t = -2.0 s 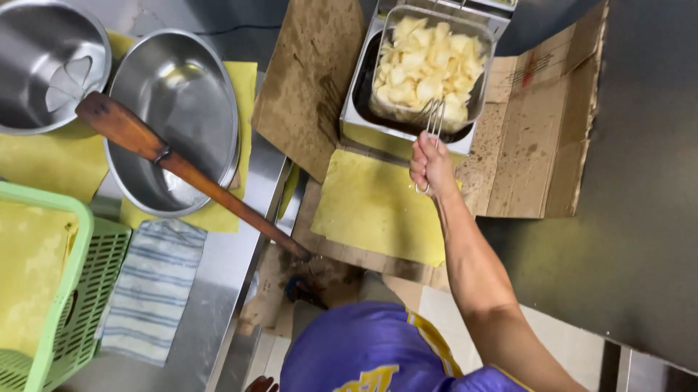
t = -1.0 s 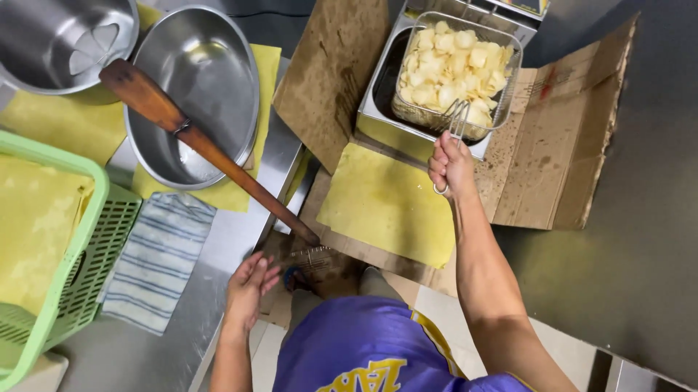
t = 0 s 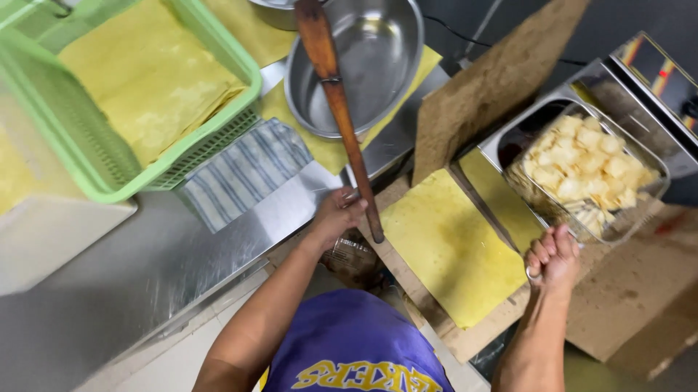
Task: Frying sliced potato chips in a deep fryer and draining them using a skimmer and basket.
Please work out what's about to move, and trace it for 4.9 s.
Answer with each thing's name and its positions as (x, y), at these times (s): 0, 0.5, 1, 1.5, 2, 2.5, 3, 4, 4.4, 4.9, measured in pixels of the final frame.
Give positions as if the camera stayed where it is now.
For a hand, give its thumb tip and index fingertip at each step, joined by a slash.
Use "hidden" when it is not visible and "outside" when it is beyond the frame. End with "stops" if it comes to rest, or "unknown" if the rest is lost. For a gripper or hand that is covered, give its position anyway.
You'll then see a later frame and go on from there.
wire fry basket of potato chips: (583, 169) (576, 169) (568, 167) (591, 171) (597, 178) (594, 176) (578, 175) outside outside outside
mesh skimmer with long wooden handle: (332, 81) (332, 81) (332, 81) (332, 81) (332, 81) (332, 81) (332, 81) (238, 12) (213, 2) (330, 20)
left hand: (366, 202)/(355, 190) (195, 154)/(193, 146) (186, 155)/(189, 137) (262, 191)/(246, 175) (257, 193)/(238, 175) (258, 198)/(239, 181) (276, 200)/(262, 186) (269, 205)/(263, 196) (233, 215)/(223, 209) (284, 211)/(273, 205)
right hand: (563, 224)/(554, 240) (568, 223)/(553, 232) (567, 221)/(553, 231) (563, 229)/(552, 236) (561, 237)/(549, 243) (568, 236)/(549, 236) (578, 240)/(563, 253) outside/(367, 21) outside (341, 7)/(339, 24)

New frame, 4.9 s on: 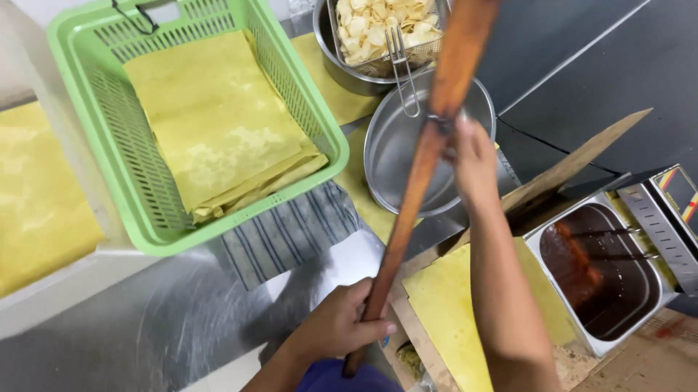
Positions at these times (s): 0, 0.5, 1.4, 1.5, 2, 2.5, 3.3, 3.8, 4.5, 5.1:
mesh skimmer with long wooden handle: (438, 122) (665, 324) (676, 387) (666, 380) (647, 371) outside (658, 375) (639, 361) outside (648, 368)
left hand: (392, 327)/(378, 317) (436, 299)/(415, 271) (290, 232)/(274, 212) (291, 232)/(273, 211) (291, 231)/(275, 210) (293, 230)/(274, 213) (290, 235)/(277, 212) stops
right hand: (463, 122)/(451, 132) outside outside outside outside outside outside outside outside outside

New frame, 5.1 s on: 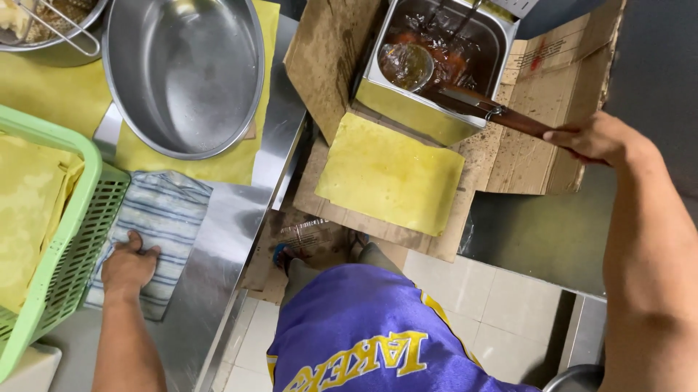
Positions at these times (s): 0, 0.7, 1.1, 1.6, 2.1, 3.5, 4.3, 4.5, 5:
mesh skimmer with long wooden handle: (494, 112) (468, 167) (473, 162) (457, 153) (310, 184) (543, 113) (494, 106) (501, 115) (570, 96)
left hand: (155, 245)/(135, 231) (155, 246)/(132, 232) (158, 246)/(134, 230) (188, 157)/(191, 159) (187, 150)/(188, 152) (174, 220)/(165, 230) stops
right hand: (545, 137)/(549, 145) (472, 224)/(476, 235) (474, 217)/(479, 229) (468, 227)/(472, 236) (361, 257)/(360, 220) (572, 164)/(573, 167) (534, 131)/(535, 125) (548, 144)/(548, 157) (611, 134)/(617, 134)

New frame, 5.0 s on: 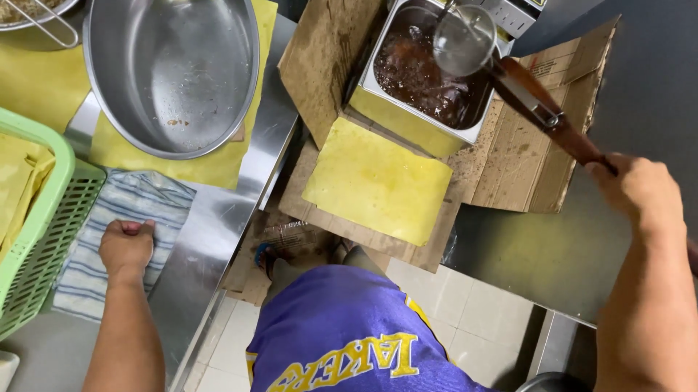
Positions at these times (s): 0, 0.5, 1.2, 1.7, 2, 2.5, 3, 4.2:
mesh skimmer with long wooden handle: (556, 125) (512, 135) (477, 164) (550, 119) (522, 133) (484, 150) (463, 189) (378, 170)
right hand: (593, 166)/(598, 166) (556, 156)/(572, 177) (510, 208)/(504, 215) (583, 156)/(599, 162) (572, 148)/(602, 168) (526, 190)/(521, 191) (468, 240)/(471, 251) (399, 252)/(400, 253)

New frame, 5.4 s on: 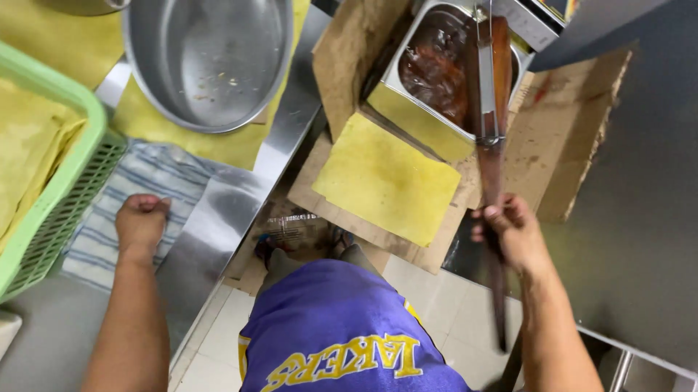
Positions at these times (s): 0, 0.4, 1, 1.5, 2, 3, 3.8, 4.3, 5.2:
mesh skimmer with long wooden handle: (490, 142) (553, 134) (513, 130) (499, 133) (563, 129) (509, 136) (548, 142) (535, 140) (473, 183)
right hand: (489, 210)/(494, 208) (585, 170)/(581, 156) (549, 148)/(549, 149) (519, 174)/(522, 164) (595, 172)/(595, 153) (541, 171)/(540, 167) (565, 192)/(572, 174) (576, 175)/(589, 178) (467, 230)/(477, 229)

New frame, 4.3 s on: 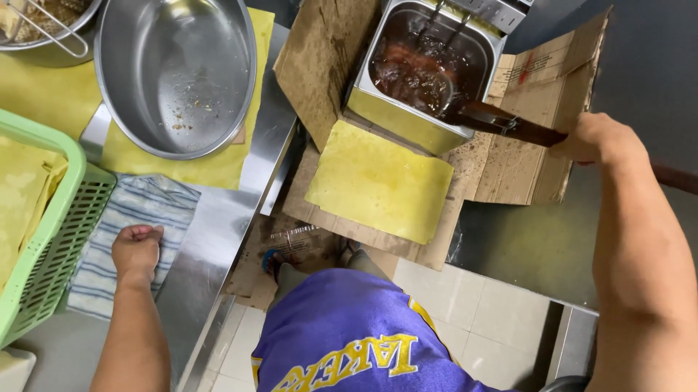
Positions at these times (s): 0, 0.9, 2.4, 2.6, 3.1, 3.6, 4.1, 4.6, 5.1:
mesh skimmer with long wooden handle: (509, 125) (456, 176) (358, 156) (318, 154) (336, 140) (462, 133) (522, 110) (494, 122) (503, 101)
right hand: (555, 154)/(569, 156) (456, 223)/(466, 221) (395, 210)/(394, 181) (365, 199)/(370, 173) (368, 187)/(371, 164) (472, 185)/(476, 193) (556, 135)/(549, 120) (527, 139)/(526, 129) (533, 123)/(529, 116)

